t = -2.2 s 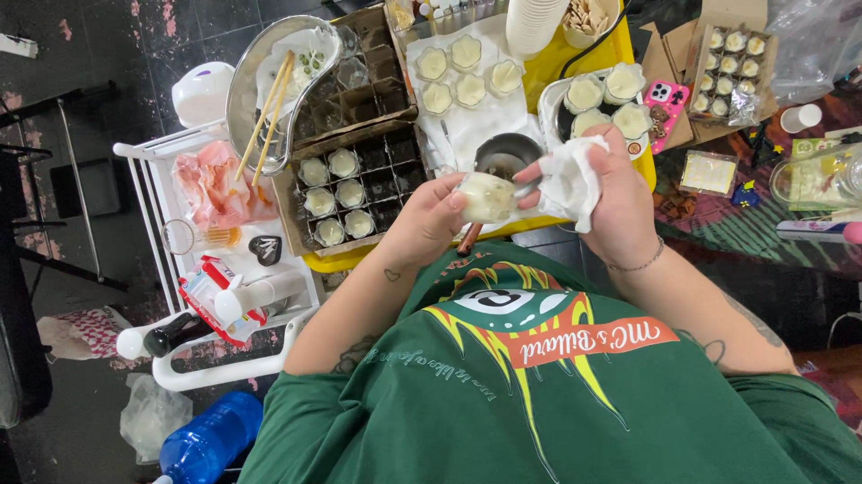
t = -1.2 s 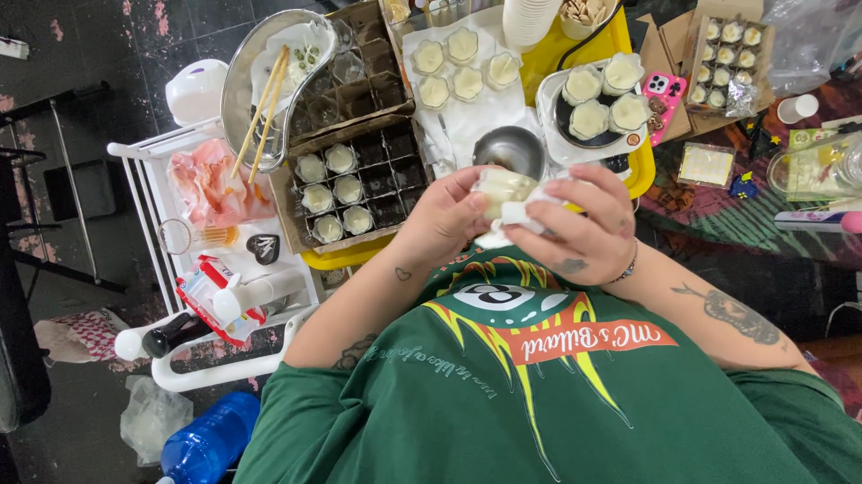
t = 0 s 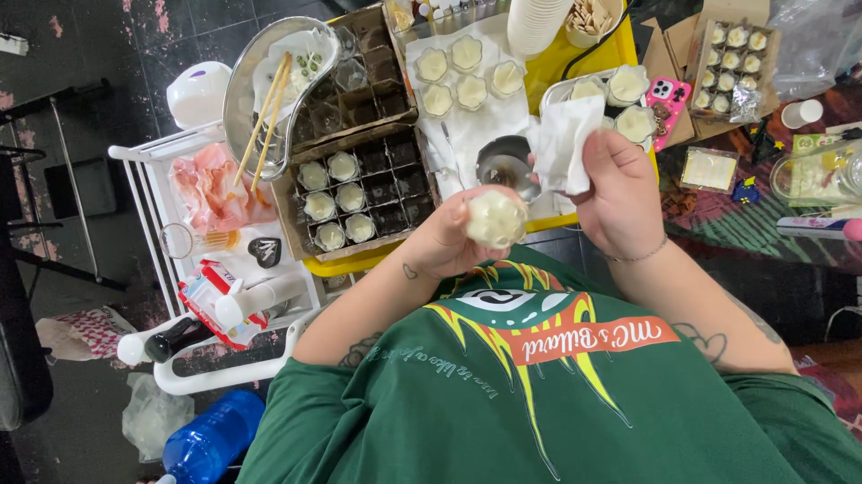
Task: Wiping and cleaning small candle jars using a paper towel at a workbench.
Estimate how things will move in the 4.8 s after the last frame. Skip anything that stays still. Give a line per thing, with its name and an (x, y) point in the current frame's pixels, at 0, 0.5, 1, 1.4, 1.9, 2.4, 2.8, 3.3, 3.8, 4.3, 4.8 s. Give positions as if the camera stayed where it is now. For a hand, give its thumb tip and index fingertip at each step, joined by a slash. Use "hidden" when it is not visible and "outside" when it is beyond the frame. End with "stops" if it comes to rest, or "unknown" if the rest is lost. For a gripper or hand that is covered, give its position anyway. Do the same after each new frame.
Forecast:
white paper towel: (567, 145) (546, 210) (531, 210) (574, 196) (539, 224) (533, 206) (564, 181) (550, 206) (537, 203) (566, 200) (538, 229)
small glass candle jar: (494, 218) (504, 218) (504, 213) (482, 226) (494, 218) (497, 200) (494, 217) (500, 202) (501, 206) (496, 217) (496, 217)
left hand: (461, 206)/(517, 198) (475, 226)/(515, 191) (477, 205)/(520, 191) (439, 209)/(509, 204) (447, 207)/(508, 196) (472, 198)/(505, 176) (457, 199)/(517, 208) (466, 198)/(513, 184) (478, 188)/(516, 178) (462, 190)/(516, 196) (468, 196)/(522, 187)
right hand: (599, 137)/(561, 132) (561, 209)/(545, 188) (544, 234)/(542, 202) (585, 201)/(587, 184) (545, 230)/(537, 201) (540, 219)/(545, 204) (585, 169)/(576, 151) (562, 201)/(558, 183) (537, 221)/(544, 189) (584, 206)/(594, 171) (528, 264)/(548, 210)

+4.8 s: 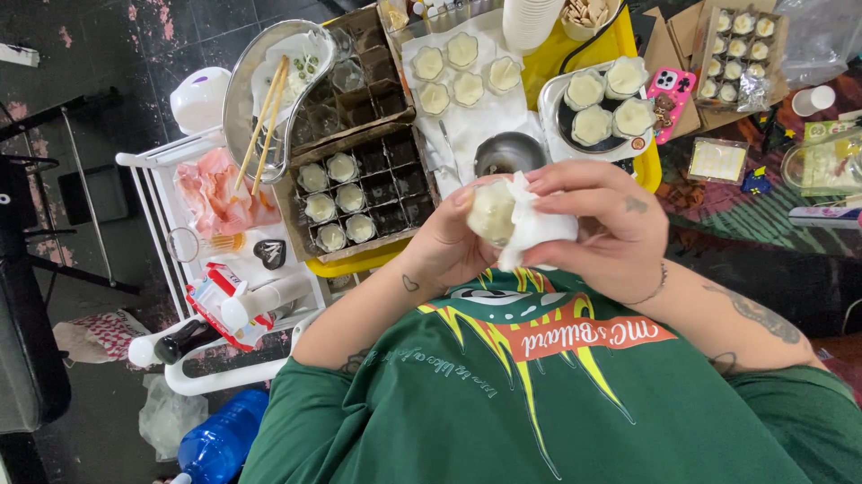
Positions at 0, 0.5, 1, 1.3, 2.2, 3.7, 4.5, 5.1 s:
white paper towel: (532, 225) (566, 200) (542, 226) (570, 182) (611, 186) (461, 249) (534, 200) (536, 202)
small glass candle jar: (493, 212) (504, 223) (503, 215) (532, 244) (471, 117) (458, 116) stops
left hand: (463, 193)/(519, 182) (470, 196)/(524, 199) (476, 201)/(513, 186) (517, 247)/(525, 219) (479, 138)/(471, 85) (360, 211)/(432, 177) (355, 181)/(329, 169) (363, 176)/(328, 168)
right hand: (522, 260)/(541, 205) (586, 184)/(559, 176) (533, 225)/(528, 192) (585, 159)/(556, 160) (630, 190)/(599, 160) (491, 261)/(459, 249) (545, 206)/(530, 180) (551, 191)/(527, 185)

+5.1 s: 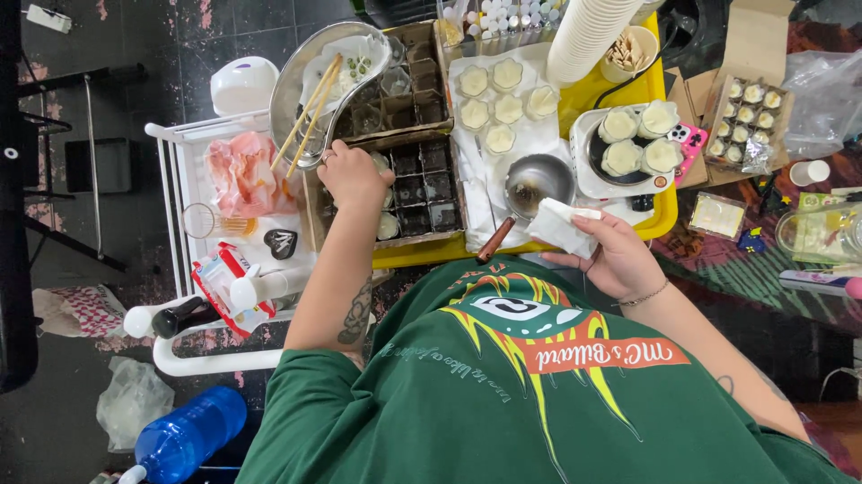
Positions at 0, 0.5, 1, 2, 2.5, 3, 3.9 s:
white paper towel: (563, 227) (564, 223) (557, 217) (546, 245) (559, 232) (553, 252) (558, 259)
small glass candle jar: (379, 163) (366, 161) (441, 199) (529, 182) (521, 178) (516, 185) (508, 180)
left hand: (389, 179)/(356, 167) (375, 173)/(348, 155) (420, 192)/(445, 171) (537, 193)/(521, 170) (528, 190)/(513, 171) (519, 177)/(504, 173) (509, 175)/(498, 169)
right hand: (580, 218)/(557, 210) (587, 212)/(563, 203) (578, 207)/(560, 201) (542, 227)/(551, 164) (556, 213)/(555, 169) (548, 229)/(537, 170) (560, 244)/(553, 181)

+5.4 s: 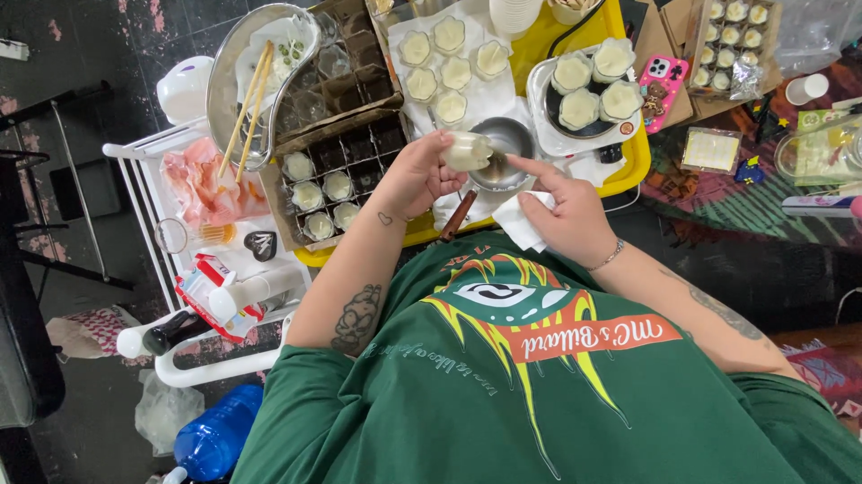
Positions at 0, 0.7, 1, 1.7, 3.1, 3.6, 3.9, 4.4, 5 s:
white paper towel: (523, 221) (525, 219) (533, 217) (580, 217) (513, 162) (534, 162) (532, 155) (506, 202) (521, 179)
small glass candle jar: (466, 152) (482, 163) (479, 163) (472, 150) (487, 159) (508, 165) (488, 156) (482, 198) (483, 184)
left hand: (448, 138)/(462, 139) (469, 145)/(471, 156) (466, 146)/(467, 157) (458, 134)/(462, 145) (496, 180)/(480, 146) (511, 192)/(506, 164) (490, 170)/(473, 139) (478, 175)/(491, 182) (470, 163)/(494, 175)
right hand: (521, 202)/(512, 160) (520, 200)/(506, 156) (527, 201)/(509, 167) (570, 198)/(531, 185) (529, 170)/(513, 135) (536, 154)/(531, 142) (542, 157)/(537, 134) (514, 199)/(511, 182) (537, 174)/(526, 152)

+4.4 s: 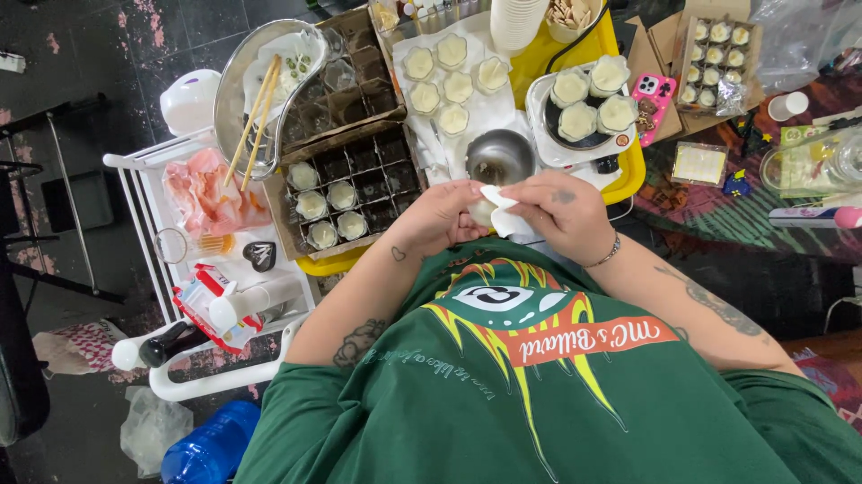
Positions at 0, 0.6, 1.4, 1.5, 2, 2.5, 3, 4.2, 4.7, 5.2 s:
white paper towel: (505, 212) (520, 190) (545, 160) (544, 168) (495, 208) (491, 200) (501, 202) (503, 216) (553, 167) (516, 186)
small glass candle jar: (482, 208) (483, 195) (474, 194) (470, 194) (473, 197) (473, 192) (479, 197) (487, 216) (494, 210) (490, 191)
left hand: (478, 187)/(491, 193) (471, 174)/(493, 186) (456, 166)/(497, 180) (452, 165)/(494, 180) (458, 177)/(479, 176) (470, 170)/(484, 180) (473, 171)/(489, 173) (486, 189)/(505, 184) (479, 180)/(507, 187) (482, 186)/(483, 164)
right hand: (513, 210)/(510, 194) (535, 186)/(525, 165) (566, 151)/(555, 138) (562, 159)/(547, 144) (499, 193)/(495, 177) (499, 202)/(499, 176) (500, 197)/(512, 186) (519, 219)/(509, 201) (570, 151)/(558, 137) (525, 201)/(511, 173)

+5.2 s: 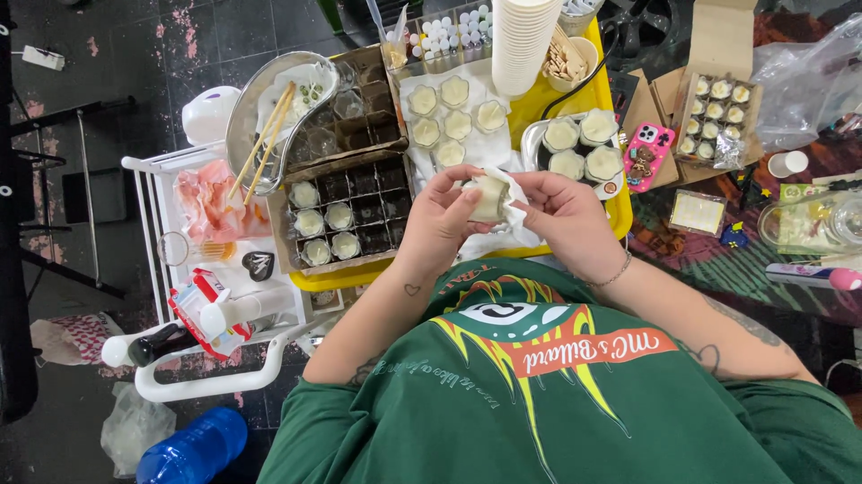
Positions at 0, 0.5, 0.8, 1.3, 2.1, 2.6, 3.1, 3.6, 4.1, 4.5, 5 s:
white paper towel: (509, 195) (521, 207) (536, 205) (563, 231) (568, 240) (524, 233) (501, 240) (511, 242) (515, 241) (504, 227) (509, 219)
small glass candle jar: (485, 199) (493, 207) (490, 227) (469, 139) (505, 133) (492, 142) stops
small glass candle jar: (338, 215) (338, 215) (338, 215) (338, 215) (338, 215) (338, 215) (338, 215) (345, 219) (336, 215) (365, 222) (455, 214)
left hand: (477, 194)/(480, 174) (494, 209)/(490, 181) (485, 235)/(484, 204) (472, 158)/(479, 118) (486, 150)/(522, 120) (359, 200)/(346, 182) (363, 230)/(335, 217) (365, 229)/(336, 220) (360, 228)/(322, 212) (365, 224)/(384, 206) (434, 224)/(460, 206)
right hand: (516, 210)/(505, 183) (517, 212)/(524, 202) (552, 181)/(525, 182) (567, 240)/(553, 212) (575, 240)/(559, 219) (537, 228)/(526, 217) (511, 235)/(501, 219) (521, 237)/(511, 223) (527, 233)/(514, 220) (522, 222)/(506, 211) (530, 216)/(511, 200)

